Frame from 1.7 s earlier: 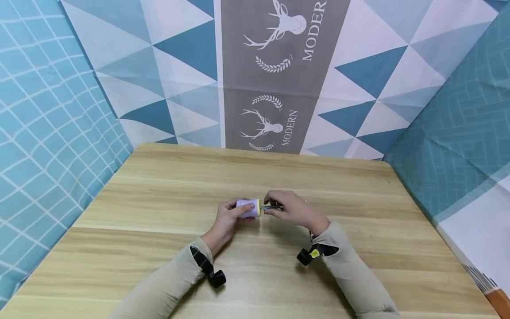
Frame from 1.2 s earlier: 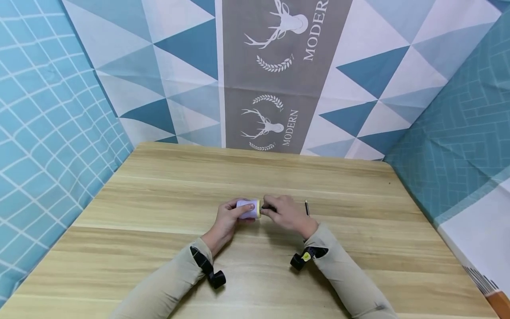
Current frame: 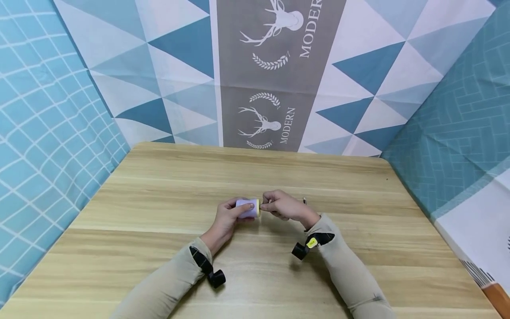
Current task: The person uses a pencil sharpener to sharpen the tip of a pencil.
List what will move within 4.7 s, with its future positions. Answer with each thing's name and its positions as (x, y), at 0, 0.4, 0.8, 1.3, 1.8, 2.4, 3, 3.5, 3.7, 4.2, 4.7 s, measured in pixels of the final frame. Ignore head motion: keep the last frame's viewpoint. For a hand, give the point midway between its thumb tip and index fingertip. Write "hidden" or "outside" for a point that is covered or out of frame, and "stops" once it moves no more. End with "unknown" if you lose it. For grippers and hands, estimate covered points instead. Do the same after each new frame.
dark green pencil: (273, 207) (274, 208) (273, 206) (272, 205) (274, 210) (275, 207) (273, 207) (275, 210) (275, 209) (277, 211) (283, 212)
right hand: (259, 209) (259, 209) (260, 202) (261, 209) (263, 211) (262, 207) (263, 211) (262, 211) (263, 211) (264, 213) (276, 214)

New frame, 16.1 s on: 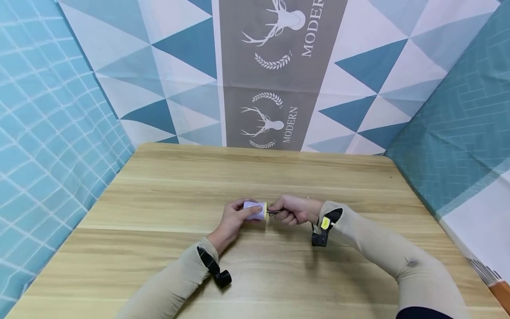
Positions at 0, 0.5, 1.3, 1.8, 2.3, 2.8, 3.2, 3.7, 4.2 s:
dark green pencil: (280, 211) (280, 210) (279, 208) (280, 207) (294, 204) (314, 190) (326, 187) (325, 195) (327, 197)
right hand: (267, 212) (266, 210) (265, 211) (268, 210) (286, 206) (307, 186) (321, 183) (320, 193) (322, 193)

